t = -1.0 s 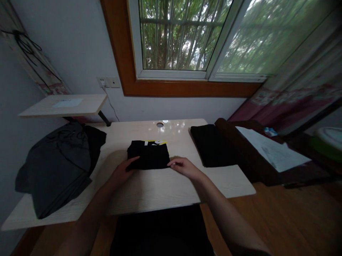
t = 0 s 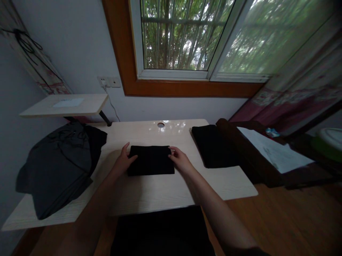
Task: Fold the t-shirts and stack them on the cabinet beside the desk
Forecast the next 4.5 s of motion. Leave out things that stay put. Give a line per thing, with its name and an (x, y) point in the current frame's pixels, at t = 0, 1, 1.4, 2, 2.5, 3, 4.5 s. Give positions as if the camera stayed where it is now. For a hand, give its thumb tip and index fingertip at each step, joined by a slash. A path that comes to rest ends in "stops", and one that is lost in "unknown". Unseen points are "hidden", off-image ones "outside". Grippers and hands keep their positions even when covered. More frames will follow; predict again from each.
black t-shirt with white and yellow print: (151, 160) (151, 166) stops
left hand: (138, 155)/(130, 144) (134, 155)/(132, 147) (145, 158)/(149, 149) (144, 159)/(145, 151) (131, 168)/(135, 156) (132, 183)/(142, 174) (133, 155)/(134, 150)

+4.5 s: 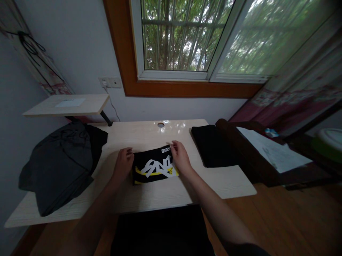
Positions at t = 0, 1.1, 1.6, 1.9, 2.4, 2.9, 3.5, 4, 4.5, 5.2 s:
black t-shirt with white and yellow print: (154, 165) (155, 166) (155, 165) (163, 166) (167, 166) (162, 167) (159, 173) (159, 171) (162, 167) (214, 138)
left hand: (134, 154)/(134, 149) (133, 162)/(134, 153) (139, 155)/(140, 149) (143, 168)/(145, 166) (149, 164)/(149, 158) (149, 160)/(138, 151) (147, 152)/(134, 148) (147, 154)/(141, 144) (148, 150)/(145, 141) (146, 153)/(146, 144)
right hand: (172, 147)/(171, 142) (175, 161)/(173, 152) (177, 170)/(174, 168) (183, 156)/(179, 153) (179, 155)/(179, 148) (172, 157)/(170, 147) (168, 162)/(164, 151) (165, 159)/(167, 148) (169, 163)/(166, 156) (214, 132)/(213, 127)

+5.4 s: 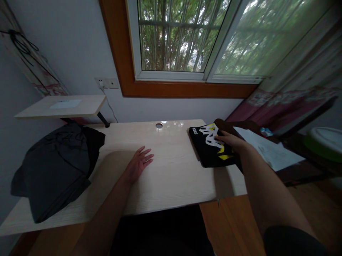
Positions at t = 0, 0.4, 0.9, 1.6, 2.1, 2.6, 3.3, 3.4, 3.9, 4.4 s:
right hand: (213, 137)/(213, 133) (218, 146)/(224, 137) (219, 142)/(221, 136) (202, 135)/(203, 130) (191, 136)/(190, 129) (206, 135)/(206, 131) (197, 140)/(196, 133) (198, 141)/(197, 135) (200, 150)/(200, 142) (199, 150)/(200, 142)

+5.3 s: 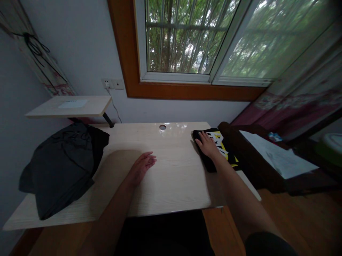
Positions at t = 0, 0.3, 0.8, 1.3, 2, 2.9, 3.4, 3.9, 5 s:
dark gray t-shirt: (61, 166) (61, 166) (61, 166) (61, 166) (61, 166) (70, 158) (75, 154) (142, 159) (148, 163)
right hand: (197, 140)/(200, 134) (197, 149)/(199, 140) (177, 158)/(174, 150) (177, 158)/(174, 151) (177, 158)/(174, 151) (177, 158)/(175, 151) (177, 158)/(175, 152) (177, 158)/(175, 151) (168, 173)/(165, 161)

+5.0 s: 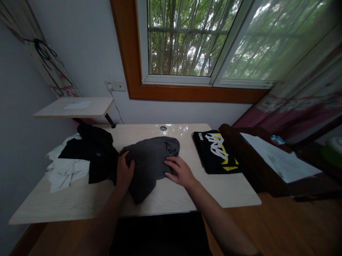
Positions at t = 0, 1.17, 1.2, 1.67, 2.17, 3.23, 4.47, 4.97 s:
dark gray t-shirt: (148, 164) (163, 157) (163, 157) (163, 157) (166, 152) (166, 160) (177, 156) (176, 156)
plain black t-shirt: (92, 149) (88, 149) (86, 152) (83, 156) stops
left hand: (132, 159)/(129, 151) (84, 159)/(83, 154) (78, 159)/(76, 154) (105, 163)/(108, 159) (147, 161)/(146, 151) (117, 152)/(116, 150) (147, 163)/(145, 153) (140, 164)/(145, 156)
right hand: (167, 173)/(164, 162) (185, 160)/(181, 153) (185, 160)/(181, 153) (186, 160)/(183, 155) (157, 174)/(153, 157) (225, 150)/(231, 144) (218, 129)/(215, 123) unknown

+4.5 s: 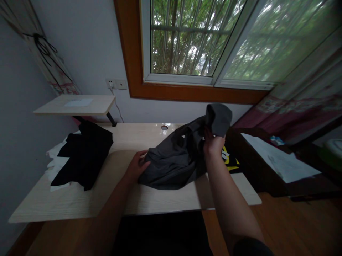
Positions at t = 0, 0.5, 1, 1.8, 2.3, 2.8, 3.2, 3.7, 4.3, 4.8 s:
dark gray t-shirt: (179, 155) (178, 155) (156, 159) (155, 164) (165, 171) (165, 168) (166, 170) (160, 170) (160, 175) (160, 176)
left hand: (149, 162)/(147, 152) (142, 163)/(147, 155) (101, 154)/(102, 149) (129, 165)/(128, 164) (162, 184)/(162, 183) (138, 157)/(140, 150) (142, 161)/(147, 154) (167, 211)/(169, 214) (127, 170)/(143, 159) (134, 186)/(142, 181)

